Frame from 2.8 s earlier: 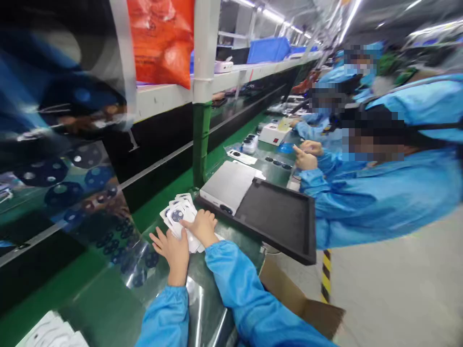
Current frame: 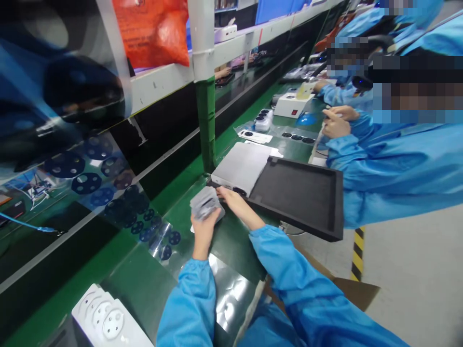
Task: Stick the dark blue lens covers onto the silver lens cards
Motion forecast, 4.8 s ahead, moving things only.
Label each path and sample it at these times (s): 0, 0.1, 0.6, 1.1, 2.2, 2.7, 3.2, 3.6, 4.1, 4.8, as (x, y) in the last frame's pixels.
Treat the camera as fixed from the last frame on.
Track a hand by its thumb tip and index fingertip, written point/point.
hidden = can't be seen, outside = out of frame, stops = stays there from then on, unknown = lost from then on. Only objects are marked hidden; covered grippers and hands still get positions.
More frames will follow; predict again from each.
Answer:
stack of white cards with dark blue lens covers: (205, 202) (189, 202) (187, 213) (200, 209) (203, 209) (210, 211) (228, 220) (291, 190) (304, 161) (306, 161)
left hand: (216, 205)/(210, 202) (201, 203)/(197, 202) (196, 217)/(191, 212) (214, 222)/(199, 202) (199, 210)/(197, 204) (219, 219)/(205, 206) (241, 229)/(230, 213) (223, 215)/(200, 199) (213, 214)/(205, 210) (246, 255)/(240, 242)
right hand: (217, 188)/(212, 197) (202, 201)/(213, 198) (204, 195)/(203, 190) (220, 201)/(202, 202) (220, 216)/(207, 206) (213, 219)/(217, 183) (242, 224)/(234, 218) (312, 203)/(314, 188) (310, 172)/(320, 160) (310, 168)/(321, 149)

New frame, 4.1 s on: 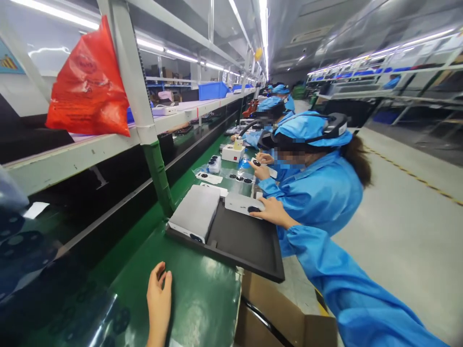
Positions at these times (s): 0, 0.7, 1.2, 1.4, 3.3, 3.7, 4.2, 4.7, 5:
stack of white cards with dark blue lens covers: (243, 204) (245, 204) (234, 227) (234, 227) (234, 227) (234, 227) (234, 227) (234, 227) hidden
clear film strip of dark blue lens covers: (94, 323) (94, 323) (94, 323) (94, 323) (132, 324) (124, 342) (118, 346) (109, 344) (110, 337)
left hand: (168, 271)/(162, 264) (200, 326)/(195, 305) outside outside outside outside outside outside outside
right hand: (251, 213)/(255, 202) (250, 209)/(255, 193) (252, 225)/(269, 204) (246, 261)/(249, 236) (70, 325)/(73, 308) (111, 341)/(109, 337) outside outside outside

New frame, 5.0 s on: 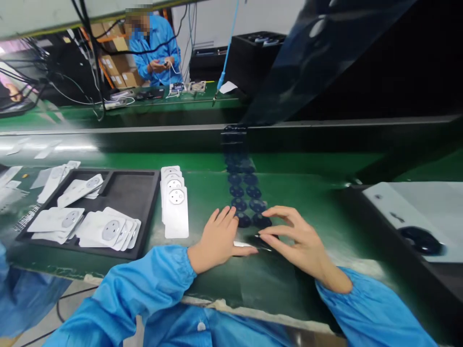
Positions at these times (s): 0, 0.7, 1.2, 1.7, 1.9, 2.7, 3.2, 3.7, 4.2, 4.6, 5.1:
dark blue lens cover: (261, 221) (259, 216) (259, 214) (196, 219) (196, 221) (197, 223) (197, 223) (197, 224) (198, 225) (205, 213) (220, 186)
white card with silver lens: (176, 212) (174, 199) (183, 231) (202, 239) (202, 240) (201, 238) (199, 236) (198, 235) (197, 234) (203, 226) (212, 199)
left hand: (258, 255)/(238, 221) (185, 197)/(171, 182) (213, 277)/(196, 249) (231, 299)/(216, 249) (219, 265)/(210, 247) (214, 259)/(209, 245) (210, 256)/(209, 243) (211, 258)/(210, 243) (210, 258)/(210, 244) (214, 264)/(217, 247) (217, 275)/(219, 257)
right hand: (265, 233)/(260, 235) (273, 224)/(266, 207) (272, 220)/(265, 207) (198, 218)/(203, 214) (195, 217)/(200, 217) (195, 216)/(200, 219) (195, 217)/(200, 219) (196, 217)/(200, 219) (195, 220)/(204, 209) (206, 202)/(204, 200) (163, 196)/(174, 166)

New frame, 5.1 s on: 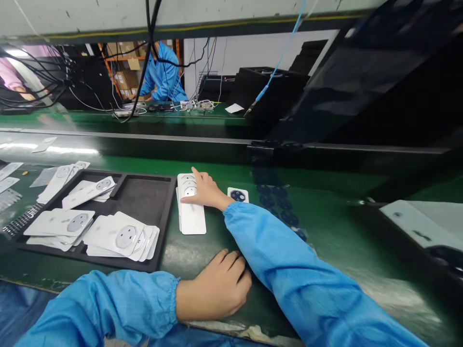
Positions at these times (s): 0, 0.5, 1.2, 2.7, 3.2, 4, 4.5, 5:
white card with silver lens: (192, 207) (189, 201) (231, 265) (235, 274) (235, 275) (236, 277) stops
small stack of white cards with silver lenses: (190, 209) (187, 204) (229, 266) (235, 277) stops
dark blue lens cover: hidden hidden hidden (321, 231) (256, 230) (232, 251) stops
left hand: (248, 294)/(248, 273) (248, 295)/(247, 273) outside/(266, 329) (252, 303)/(249, 278) (251, 302)/(251, 281) (245, 302)/(247, 287) stops
right hand: (181, 202)/(192, 172) (185, 194)/(195, 177) (217, 261)/(218, 238) (328, 217)/(328, 229) (263, 232)/(264, 229) (236, 248)/(241, 224) (237, 247)/(244, 217) (236, 247)/(243, 217)

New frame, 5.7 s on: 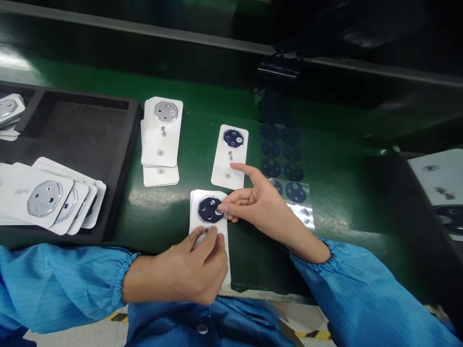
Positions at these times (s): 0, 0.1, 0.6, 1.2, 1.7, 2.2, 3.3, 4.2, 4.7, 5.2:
left hand: (219, 266)/(221, 248) (219, 266)/(222, 248) (220, 266)/(221, 249) (218, 265)/(220, 249) (217, 265)/(221, 248) (217, 265)/(220, 248) (220, 268)/(222, 249) (219, 266)/(223, 247) (220, 264)/(225, 247) (217, 265)/(215, 255)
right hand: (217, 207)/(228, 168) (216, 206)/(227, 168) (217, 207)/(227, 168) (215, 206)/(226, 169) (219, 206)/(225, 172) (215, 208)/(221, 174) (216, 207)/(219, 176) (218, 206)/(218, 179) (204, 201)/(216, 202) (205, 200)/(207, 192)

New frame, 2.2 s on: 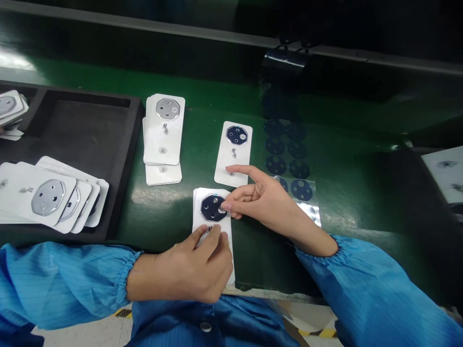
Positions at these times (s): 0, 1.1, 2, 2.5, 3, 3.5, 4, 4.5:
white card with silver lens: (213, 235) (213, 233) (214, 233) (213, 234) (211, 234) (213, 236) (215, 238) (244, 151)
dark blue lens cover: (213, 207) (213, 207) (211, 207) (209, 204) (206, 201) (208, 205) (209, 207) (260, 125)
left hand: (221, 264)/(224, 247) (224, 267)/(226, 248) (223, 264)/(227, 246) (224, 263)/(229, 245) (221, 264)/(219, 254) (220, 264)/(226, 247) (232, 266)/(234, 247) (231, 251)/(239, 222)
right hand: (219, 206)/(224, 172) (219, 205)/(223, 174) (221, 204)/(222, 177) (207, 199)/(219, 201) (208, 198)/(210, 190) (221, 213)/(215, 191) (210, 205)/(216, 192) (269, 116)/(265, 112)

